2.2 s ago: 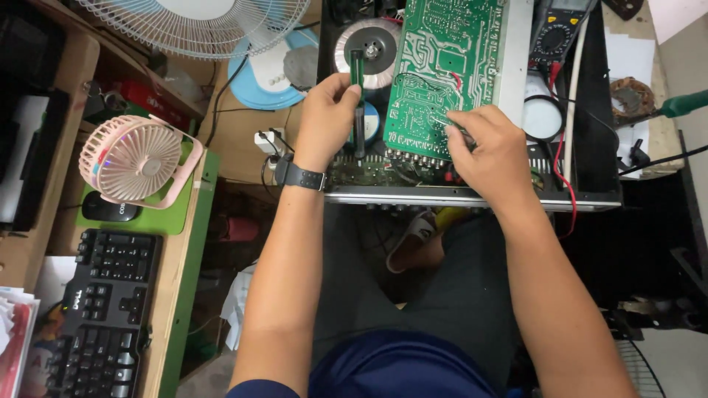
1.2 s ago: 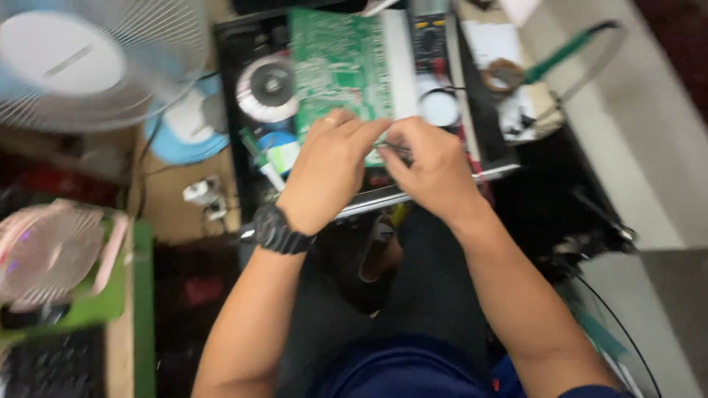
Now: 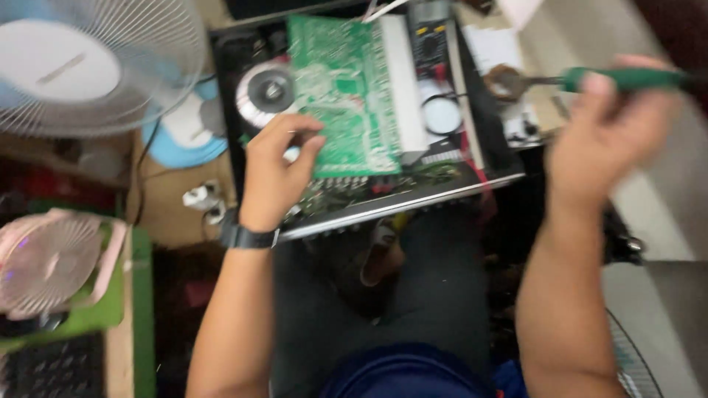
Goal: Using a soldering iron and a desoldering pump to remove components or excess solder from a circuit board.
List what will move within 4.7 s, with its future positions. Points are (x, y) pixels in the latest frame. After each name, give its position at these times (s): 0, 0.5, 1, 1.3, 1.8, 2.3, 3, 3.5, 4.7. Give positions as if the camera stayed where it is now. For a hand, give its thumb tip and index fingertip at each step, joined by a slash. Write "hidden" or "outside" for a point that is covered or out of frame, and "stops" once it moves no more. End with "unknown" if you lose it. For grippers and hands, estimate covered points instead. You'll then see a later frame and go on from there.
green-handled soldering iron: (597, 80) (465, 138) (444, 125) (439, 120) (439, 123) (552, 106) (563, 120) (571, 124) (463, 119)
metal tweezers: (304, 134) (304, 148) (319, 147) (321, 141) (318, 146) (320, 139) (320, 149) (318, 148) (324, 149)
left hand: (317, 134)/(320, 130) (313, 149)/(311, 141) (316, 149)/(319, 136) (321, 145)/(320, 135) (314, 150)/(312, 142) (318, 146)/(318, 140) (318, 155)/(317, 146) (315, 157)/(312, 146) (317, 155)/(319, 144)
right hand: (603, 77)/(619, 64) (462, 133)/(471, 130) (441, 116)/(449, 117) (437, 109)/(445, 112) (437, 114)/(446, 116) (546, 104)/(566, 100) (546, 123)/(555, 110) (560, 113)/(565, 123) (469, 110)/(476, 113)

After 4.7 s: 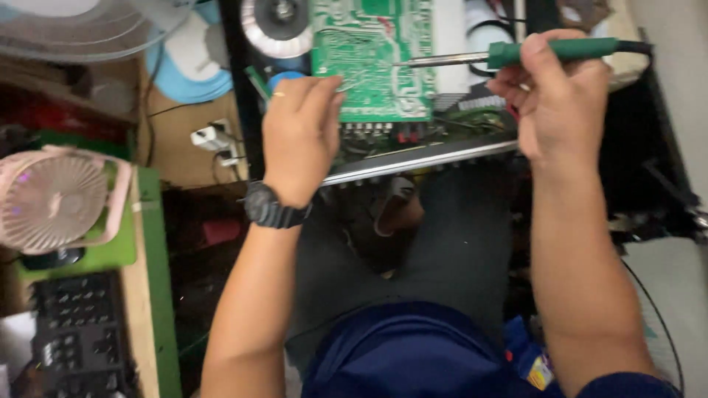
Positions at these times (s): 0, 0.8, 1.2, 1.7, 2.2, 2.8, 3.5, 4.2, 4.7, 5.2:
green-handled soldering iron: (522, 53) (493, 56) (489, 57) (486, 58) stops
left hand: (336, 94)/(339, 80) (340, 86)/(343, 78) (332, 83)/(340, 74) (333, 82)/(340, 74) (336, 81)/(340, 73) stops
right hand: (533, 40)/(540, 45) (500, 40)/(507, 47) (495, 42)/(502, 49) (491, 45)/(496, 51) stops

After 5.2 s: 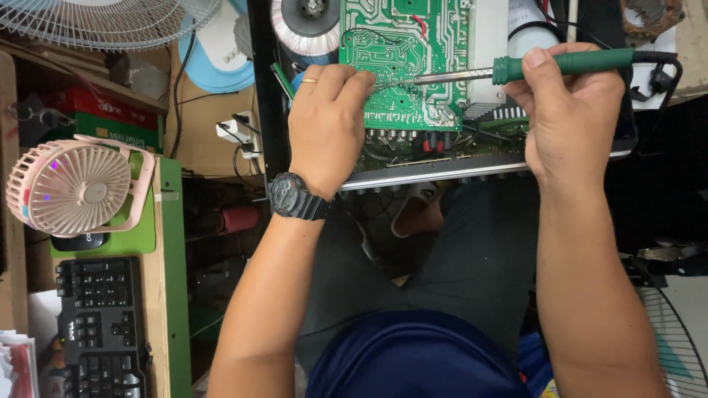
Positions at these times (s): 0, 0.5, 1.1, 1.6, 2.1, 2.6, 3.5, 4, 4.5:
metal tweezers: (377, 87) (373, 80) (363, 78) (373, 79) (381, 79) stops
left hand: (365, 80)/(370, 78) (358, 78)/(366, 74) (352, 70)/(356, 71) (344, 62)/(366, 64) (346, 68)/(376, 63) (343, 64)/(377, 63) (346, 63)/(378, 61) (347, 63)/(378, 60) (357, 65)/(377, 58)

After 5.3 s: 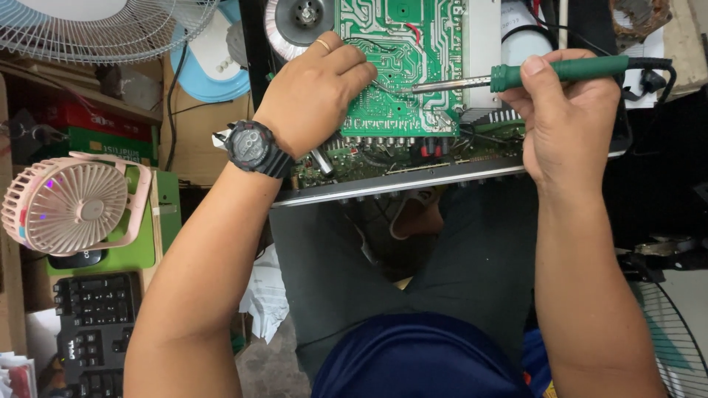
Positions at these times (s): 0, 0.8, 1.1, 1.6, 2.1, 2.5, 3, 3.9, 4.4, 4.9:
green desoldering pump: (320, 160) (320, 160) (320, 160) (320, 160) (320, 160) (320, 160) (320, 160) (320, 160) (320, 160) (278, 110)
metal tweezers: (376, 85) (376, 86) (375, 85) (376, 84) (377, 84) (377, 83) (351, 67) (277, 29) (275, 35) (275, 35)
left hand: (349, 74)/(371, 66) (339, 74)/(369, 69) (342, 74)/(364, 75) (337, 72)/(355, 88) (332, 74)/(352, 90) (335, 73)/(354, 86) (338, 62)/(351, 53) (301, 37)/(296, 42) (278, 47)/(283, 55) (300, 122)/(272, 82)

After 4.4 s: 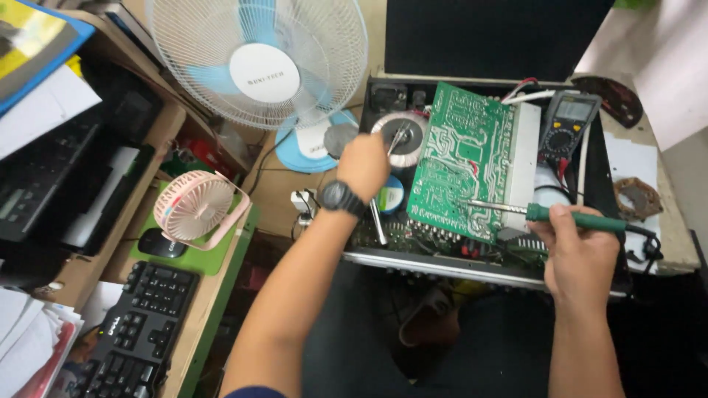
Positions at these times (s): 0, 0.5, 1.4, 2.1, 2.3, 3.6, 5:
green desoldering pump: (374, 210) (370, 186) (395, 192) (419, 191) (427, 229) (401, 212) (394, 159)
left hand: (378, 148)/(378, 154) (377, 199)/(367, 168) (360, 145)/(400, 207) (413, 180)/(429, 187) (383, 177)/(431, 241) (412, 208)/(413, 174) (388, 167)/(396, 155)

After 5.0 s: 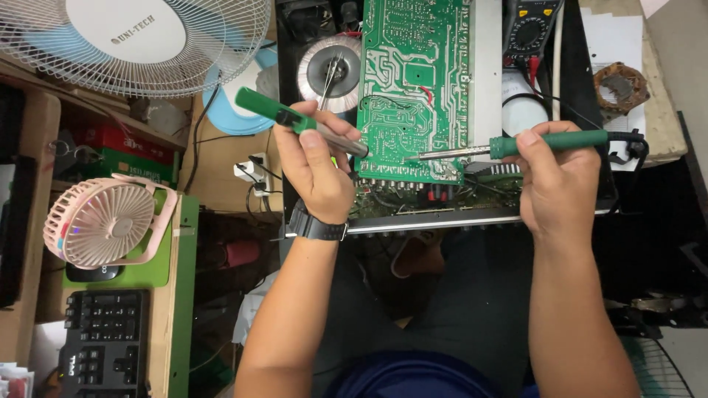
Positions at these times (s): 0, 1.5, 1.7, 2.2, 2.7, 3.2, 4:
green desoldering pump: (304, 124) (306, 119) (307, 117) (338, 113) (345, 114) (350, 114) (364, 112)
left hand: (306, 133)/(315, 110) (304, 124)/(316, 105) (307, 124)/(315, 103) (346, 120)/(349, 100) (356, 121)/(358, 102) (362, 121)/(361, 102) (377, 122)/(377, 101)

